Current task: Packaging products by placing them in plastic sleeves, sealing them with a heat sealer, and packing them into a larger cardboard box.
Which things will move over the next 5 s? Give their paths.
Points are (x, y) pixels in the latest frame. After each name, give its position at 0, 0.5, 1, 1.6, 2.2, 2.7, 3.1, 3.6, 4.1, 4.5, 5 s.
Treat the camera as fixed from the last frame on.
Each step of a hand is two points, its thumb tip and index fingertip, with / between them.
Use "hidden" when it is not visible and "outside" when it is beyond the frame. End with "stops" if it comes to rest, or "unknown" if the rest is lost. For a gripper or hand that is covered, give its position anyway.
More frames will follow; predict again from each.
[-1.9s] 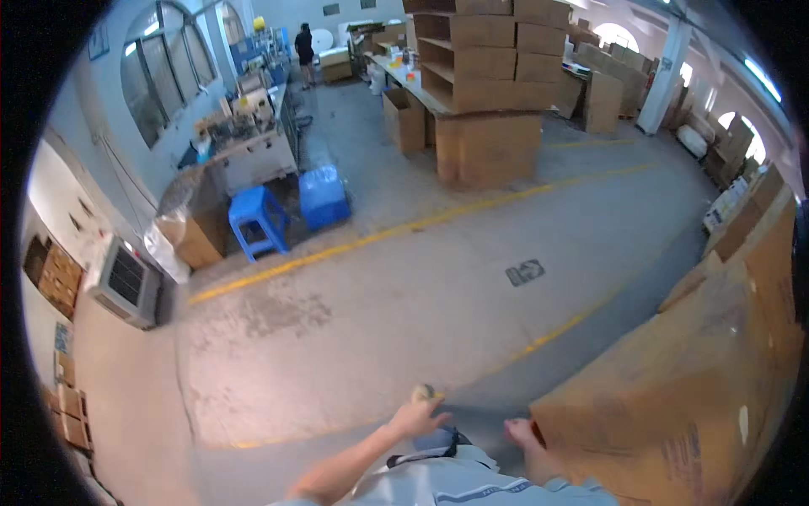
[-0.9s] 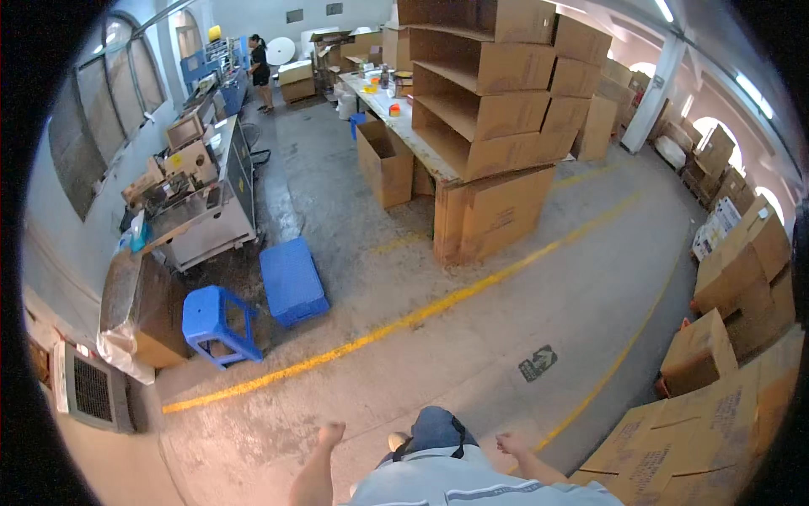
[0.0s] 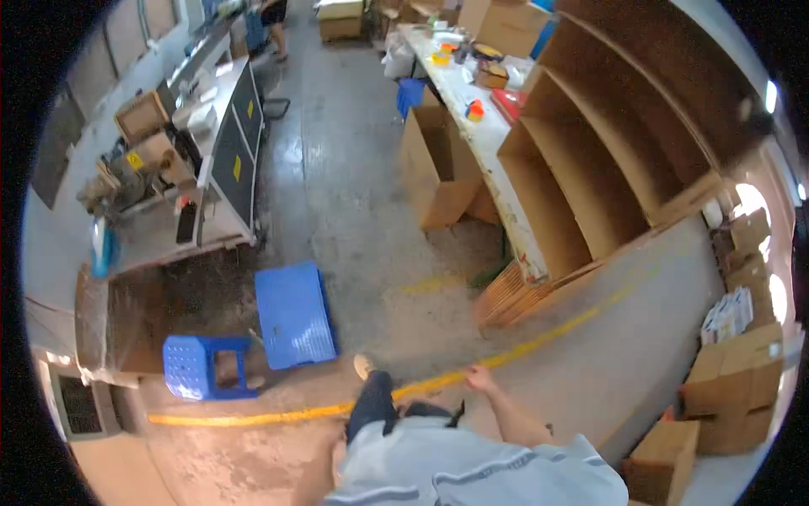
large open cardboard box: (439, 166) (439, 166) (447, 171) (368, 203) (312, 267) (291, 295) (270, 310) (287, 299) (270, 294) (264, 289) (252, 290)
left hand: (362, 409)/(363, 412) (294, 348)/(297, 351) (340, 358)/(342, 369) (358, 403)/(362, 405) (346, 497)/(351, 495) outside/(276, 505) (219, 480)/(225, 482) (168, 412)/(173, 415) (156, 320)/(160, 323) (177, 301)/(180, 306) (170, 283)/(173, 282)
right hand: (476, 373)/(479, 374) (448, 236)/(455, 235) (438, 184)/(446, 185) (387, 194)/(390, 195) (297, 310)/(306, 306) (266, 353)/(274, 349) (252, 364)/(261, 362) (255, 328)/(263, 329) (237, 305)/(244, 304) (231, 306)/(239, 301) (235, 295)/(244, 293)

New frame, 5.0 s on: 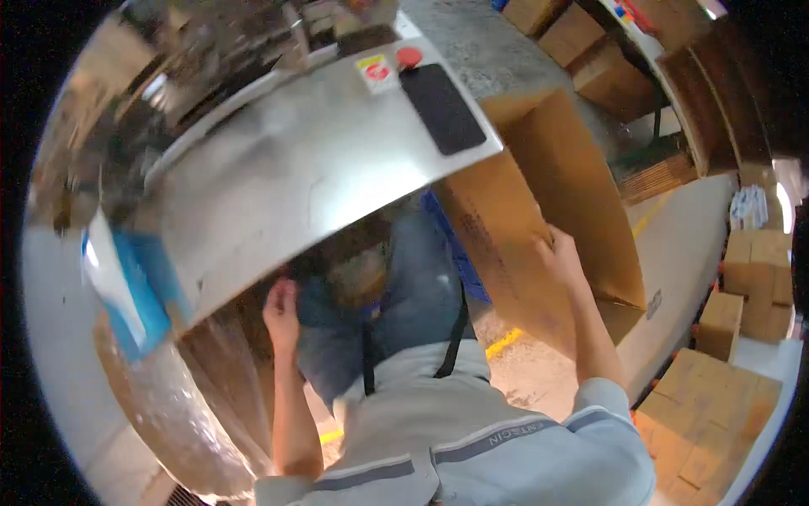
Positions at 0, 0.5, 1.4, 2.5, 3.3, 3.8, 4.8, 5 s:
clear plastic sleeve: hidden hidden hidden (121, 263) (195, 360) (295, 282) (251, 257) (235, 199)
left hand: (293, 287)/(292, 280) (315, 340)/(319, 333) (265, 338)/(269, 339) (102, 255)/(102, 257) (187, 367)/(182, 362) (284, 275)/(283, 270) (219, 262)/(219, 259) (201, 210)/(203, 208)
right hand: (538, 240)/(540, 231) (483, 279)/(480, 286) (419, 275)/(418, 272) (524, 165)/(535, 150) (428, 121)/(463, 90) (306, 274)/(324, 264) (300, 240)/(302, 229) (270, 170)/(274, 171)

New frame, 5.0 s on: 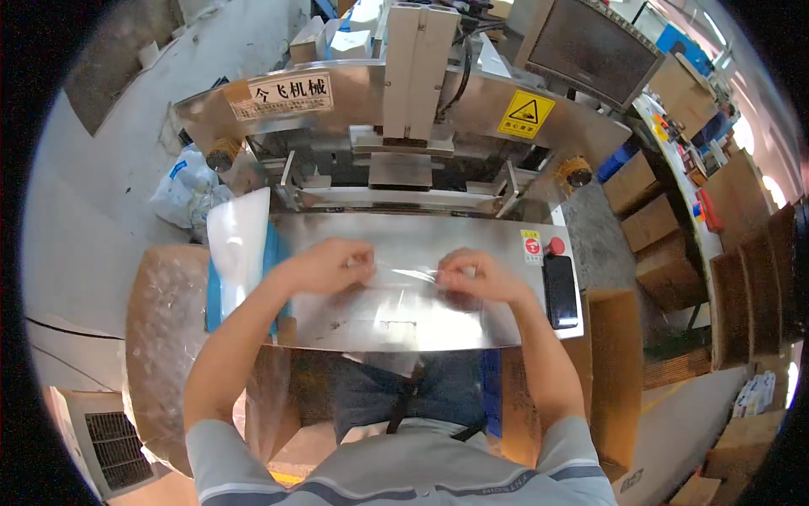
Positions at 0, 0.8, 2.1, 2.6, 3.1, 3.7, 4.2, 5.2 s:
clear plastic sleeve: (407, 285) (401, 208) (399, 214) hidden hidden hidden hidden hidden
white wrapped napkin pack: hidden hidden (392, 192) (392, 192) (399, 224) (444, 306) (620, 343) (502, 332)
left hand: (376, 273)/(371, 270) (402, 222)/(387, 192) (407, 300)/(364, 268) (401, 297)/(360, 267) (384, 259)/(344, 236) (393, 243)/(385, 229) (407, 271)/(398, 242) (450, 320)/(435, 280)
right hand: (448, 283)/(446, 282) (416, 202)/(419, 177) (411, 174)/(421, 150) (452, 225)/(459, 201) (439, 231)/(448, 218) (464, 310)/(476, 268) (622, 360)/(651, 337) (509, 336)/(512, 328)

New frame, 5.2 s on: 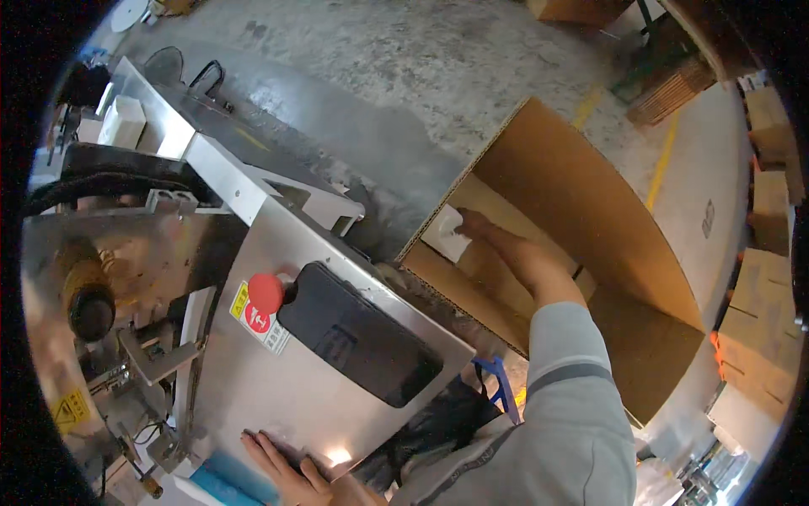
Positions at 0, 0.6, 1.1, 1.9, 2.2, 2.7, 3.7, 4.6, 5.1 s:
clear plastic sleeve: hidden hidden hidden (218, 505) outside outside (239, 421) (208, 392) (209, 396)
left hand: (307, 460)/(264, 435) (300, 446)/(296, 443) outside outside outside outside/(296, 504) (198, 422)/(207, 418) (285, 444)/(249, 437) (285, 445)/(252, 440)
right hand: (456, 233)/(453, 218) (508, 265)/(499, 228) (539, 383)/(532, 335) (401, 476)/(380, 453) outside outside (213, 387)/(219, 376) (188, 386)/(165, 363) (182, 386)/(161, 366)

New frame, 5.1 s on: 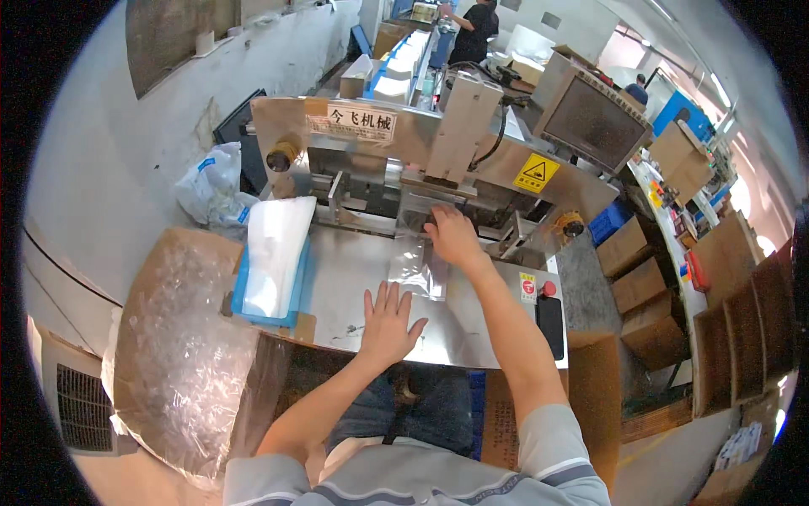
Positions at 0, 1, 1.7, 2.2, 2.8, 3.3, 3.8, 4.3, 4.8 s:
white wrapped napkin pack: hidden (424, 253) (423, 254) (456, 330) (572, 368) (553, 379) (539, 381) hidden hidden
left hand: (426, 321)/(409, 293) (417, 310)/(383, 276) (416, 256)/(395, 243) (423, 257)/(409, 245) (498, 312)/(494, 307) (482, 337)/(488, 330) (482, 345)/(488, 339) (490, 347)/(493, 342) (206, 291)/(201, 280)
right hand: (432, 229)/(439, 209) (460, 282)/(466, 262) (441, 260)/(457, 251) (477, 330)/(488, 302) (571, 393)/(601, 355) (551, 379)/(566, 373) (527, 383)/(526, 378) (561, 357)/(563, 350) (584, 389)/(584, 379)

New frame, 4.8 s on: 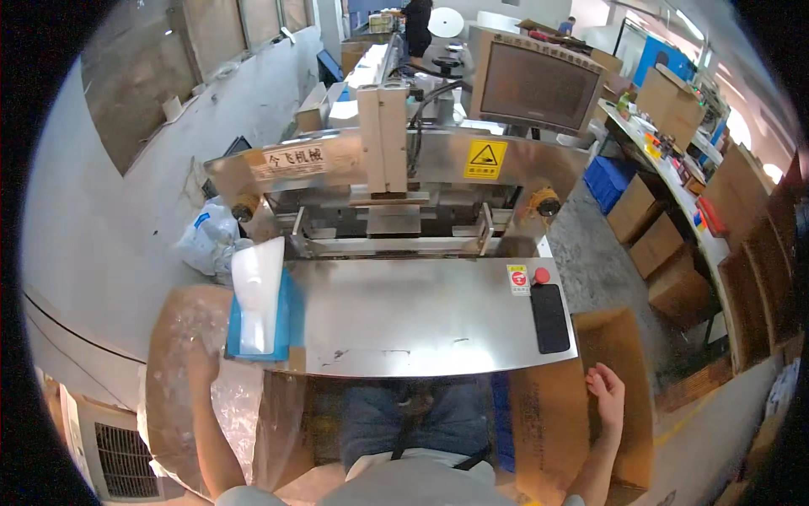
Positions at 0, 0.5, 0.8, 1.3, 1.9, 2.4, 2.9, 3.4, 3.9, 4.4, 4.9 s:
clear plastic sleeve: hidden (256, 286) (250, 285) (394, 375) (415, 393) (406, 366) (403, 283) (399, 265) (399, 265) (399, 266) (403, 260)
left hand: (212, 338)/(207, 329) (247, 269)/(237, 268) (232, 258)/(228, 257) (390, 381)/(388, 377) (414, 399)/(426, 377) (378, 370)/(377, 366) (388, 243)/(383, 246) (394, 235)/(381, 220) (417, 335)/(398, 308) (413, 340)/(397, 314) (397, 328)/(362, 303)
right hand: (600, 376)/(600, 365) (591, 357)/(592, 342) (583, 354)/(583, 338) (410, 383)/(418, 375) (424, 395)/(429, 389) (445, 382)/(446, 380) (436, 254)/(440, 256) (411, 248)/(411, 225) (408, 249)/(411, 222) (408, 233)/(412, 214) (412, 224)/(414, 208)

